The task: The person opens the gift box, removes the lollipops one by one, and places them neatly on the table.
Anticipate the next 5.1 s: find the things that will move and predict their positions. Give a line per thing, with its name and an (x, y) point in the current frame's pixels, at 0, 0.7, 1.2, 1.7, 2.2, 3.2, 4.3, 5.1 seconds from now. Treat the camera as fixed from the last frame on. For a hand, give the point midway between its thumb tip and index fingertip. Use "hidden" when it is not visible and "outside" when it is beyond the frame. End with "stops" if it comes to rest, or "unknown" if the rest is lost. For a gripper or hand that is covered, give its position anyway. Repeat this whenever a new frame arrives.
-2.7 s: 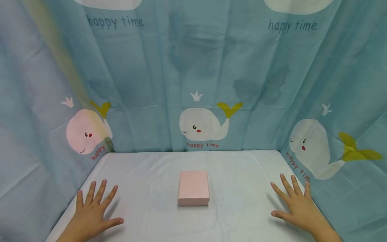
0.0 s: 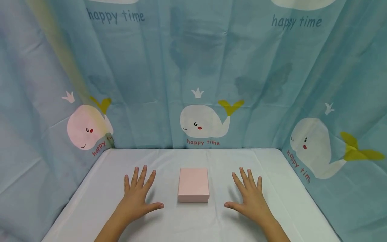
left hand: (154, 190) (175, 188) (178, 189) (180, 189) stops
right hand: (226, 191) (208, 188) (203, 187) (201, 189) (200, 189) (201, 186) (201, 184) (203, 182)

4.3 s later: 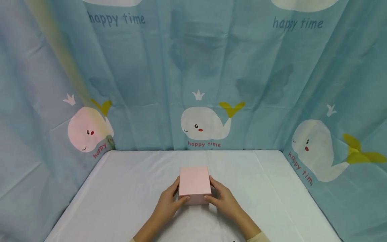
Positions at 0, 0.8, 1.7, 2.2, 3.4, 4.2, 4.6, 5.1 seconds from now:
pink gift box lid: (195, 182) (196, 180) (195, 181) (195, 180) (194, 183) (184, 185) (176, 185) (163, 185)
left hand: (181, 187) (181, 188) (175, 183) (176, 183) (174, 192) (164, 194) (156, 195) (142, 196)
right hand: (203, 187) (204, 185) (208, 184) (209, 183) (206, 190) (196, 192) (187, 192) (173, 191)

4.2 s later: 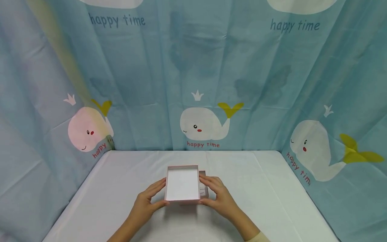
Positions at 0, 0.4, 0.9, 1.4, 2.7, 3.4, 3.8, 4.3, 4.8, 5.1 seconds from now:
pink gift box lid: (183, 184) (175, 184) (162, 184) (147, 187) (139, 195) stops
left hand: (163, 193) (155, 194) (141, 195) (127, 197) (119, 204) (119, 200) (123, 194) (140, 187) (157, 186) (167, 186)
right hand: (195, 191) (186, 191) (171, 190) (156, 192) (144, 201) (142, 203) (144, 199) (162, 187) (184, 179) (193, 180)

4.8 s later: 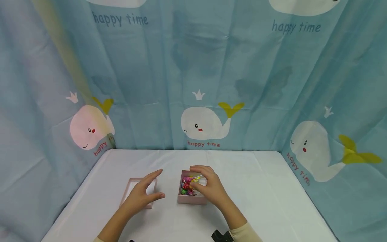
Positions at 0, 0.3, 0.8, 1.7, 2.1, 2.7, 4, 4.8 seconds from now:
left hand: (159, 184) (168, 185) (178, 186) (177, 188) stops
right hand: (185, 178) (194, 179) (202, 184) (202, 190) (201, 192) (203, 182) (177, 190) (178, 193)

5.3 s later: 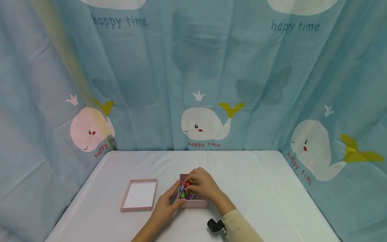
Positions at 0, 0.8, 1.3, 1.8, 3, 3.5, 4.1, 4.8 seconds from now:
red lollipop: (187, 185) (214, 172) (224, 174) stops
right hand: (181, 186) (209, 172) (219, 174) (218, 175) (221, 172) (215, 168) (197, 171) (184, 184)

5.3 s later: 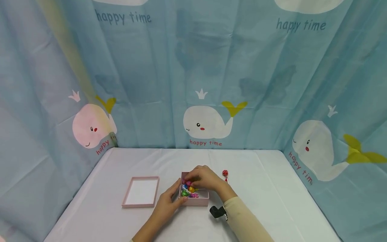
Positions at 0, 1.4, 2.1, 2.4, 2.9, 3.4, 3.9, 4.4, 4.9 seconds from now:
pink lollipop: (189, 183) (202, 169) (221, 174) (229, 172) (235, 170) stops
right hand: (183, 184) (196, 170) (216, 175) (225, 172) (231, 170) stops

